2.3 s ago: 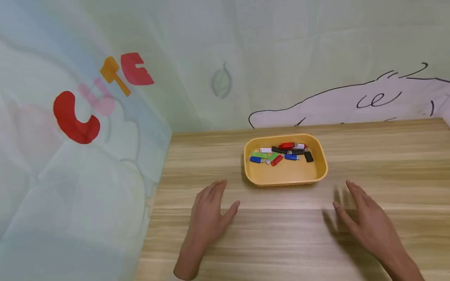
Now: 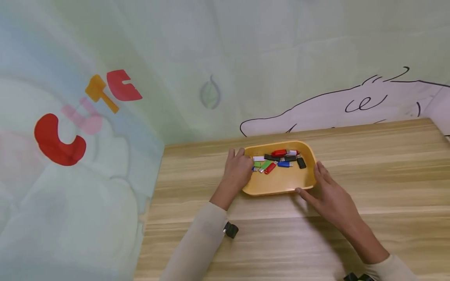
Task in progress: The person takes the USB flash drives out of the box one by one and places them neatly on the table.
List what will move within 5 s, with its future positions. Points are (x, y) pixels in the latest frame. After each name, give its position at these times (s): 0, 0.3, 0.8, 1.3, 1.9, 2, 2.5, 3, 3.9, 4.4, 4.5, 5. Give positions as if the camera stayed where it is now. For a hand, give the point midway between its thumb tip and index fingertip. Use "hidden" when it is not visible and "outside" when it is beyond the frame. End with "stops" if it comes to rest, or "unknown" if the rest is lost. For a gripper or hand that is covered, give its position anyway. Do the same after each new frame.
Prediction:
blue USB flash drive: (253, 168) (254, 169) (256, 169) (256, 171) (257, 172) (256, 172) (256, 171) (255, 172) (247, 186) (246, 197) (245, 199) (245, 204)
left hand: (242, 167) (242, 168) (243, 169) (244, 171) (245, 172) (245, 171) (246, 170) (245, 172) (240, 184) (238, 194) (238, 196) (237, 201)

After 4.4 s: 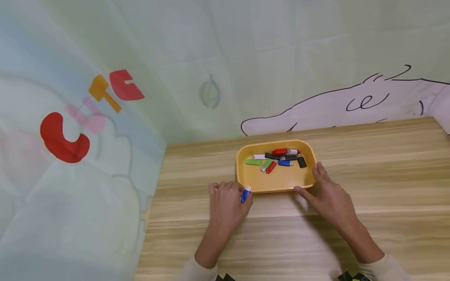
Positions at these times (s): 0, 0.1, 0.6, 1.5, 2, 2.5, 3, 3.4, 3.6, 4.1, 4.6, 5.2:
blue USB flash drive: (245, 195) (244, 198) (245, 203) (247, 208) (249, 208) stops
left hand: (238, 192) (237, 195) (237, 199) (238, 207) (239, 208) (240, 207) (241, 207) (241, 207) (241, 208) (239, 206) (234, 194) (238, 176)

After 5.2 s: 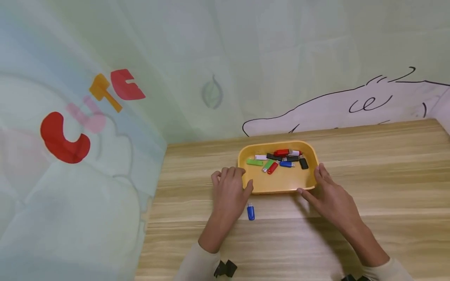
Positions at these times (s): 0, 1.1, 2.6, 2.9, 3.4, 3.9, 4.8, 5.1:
left hand: (240, 177) (245, 162) (246, 164) (246, 165) (246, 165) (248, 164) (248, 170) (247, 172)

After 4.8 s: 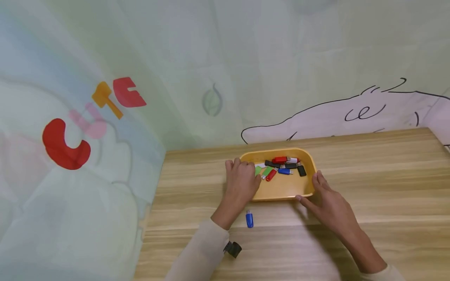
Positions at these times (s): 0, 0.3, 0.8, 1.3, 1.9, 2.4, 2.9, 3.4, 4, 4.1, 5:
green USB flash drive: (257, 171) (256, 174) (254, 179) (253, 185) (253, 195) (257, 204) (257, 211) (259, 212) (262, 213) stops
left hand: (247, 176) (246, 178) (245, 183) (244, 187) (245, 196) (248, 205) (248, 214) (250, 217) (252, 217) stops

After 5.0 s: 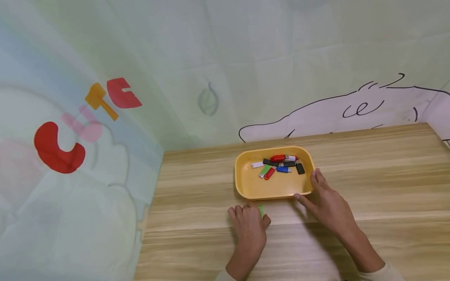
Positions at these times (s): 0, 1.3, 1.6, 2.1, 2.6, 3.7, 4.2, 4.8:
left hand: (252, 216) (246, 214) (243, 211) (243, 195) (243, 185) (246, 176) (246, 175) (247, 169)

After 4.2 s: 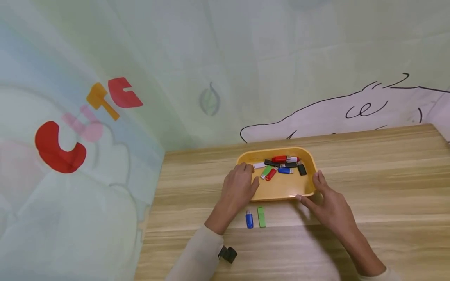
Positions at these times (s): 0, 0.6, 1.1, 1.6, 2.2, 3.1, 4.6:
left hand: (247, 175) (248, 170) (248, 166) (250, 165) (252, 166) (248, 168) (246, 172)

